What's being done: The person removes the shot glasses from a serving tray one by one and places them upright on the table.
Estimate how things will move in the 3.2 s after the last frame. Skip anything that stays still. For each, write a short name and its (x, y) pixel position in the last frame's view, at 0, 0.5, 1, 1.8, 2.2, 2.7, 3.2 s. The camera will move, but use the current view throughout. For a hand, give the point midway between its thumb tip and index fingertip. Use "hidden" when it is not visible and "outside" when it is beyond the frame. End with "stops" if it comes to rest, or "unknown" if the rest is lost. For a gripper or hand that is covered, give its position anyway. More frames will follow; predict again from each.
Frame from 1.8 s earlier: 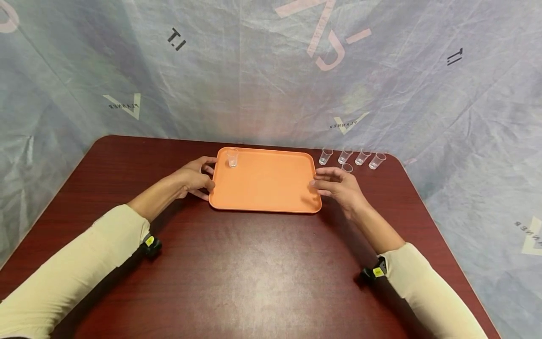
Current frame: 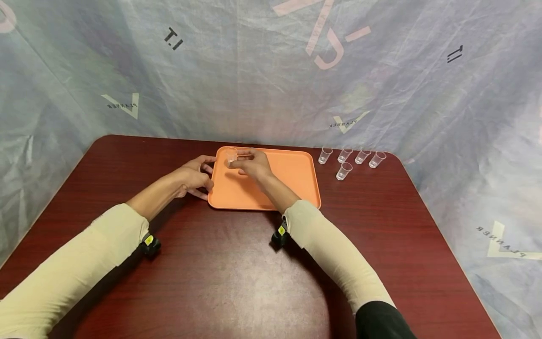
clear shot glass: (231, 157) (232, 157) (234, 164) (258, 177) (292, 183) (337, 186) (365, 181)
right hand: (232, 158) (229, 153) (233, 158) (259, 172) (294, 176) (341, 181) (369, 176)

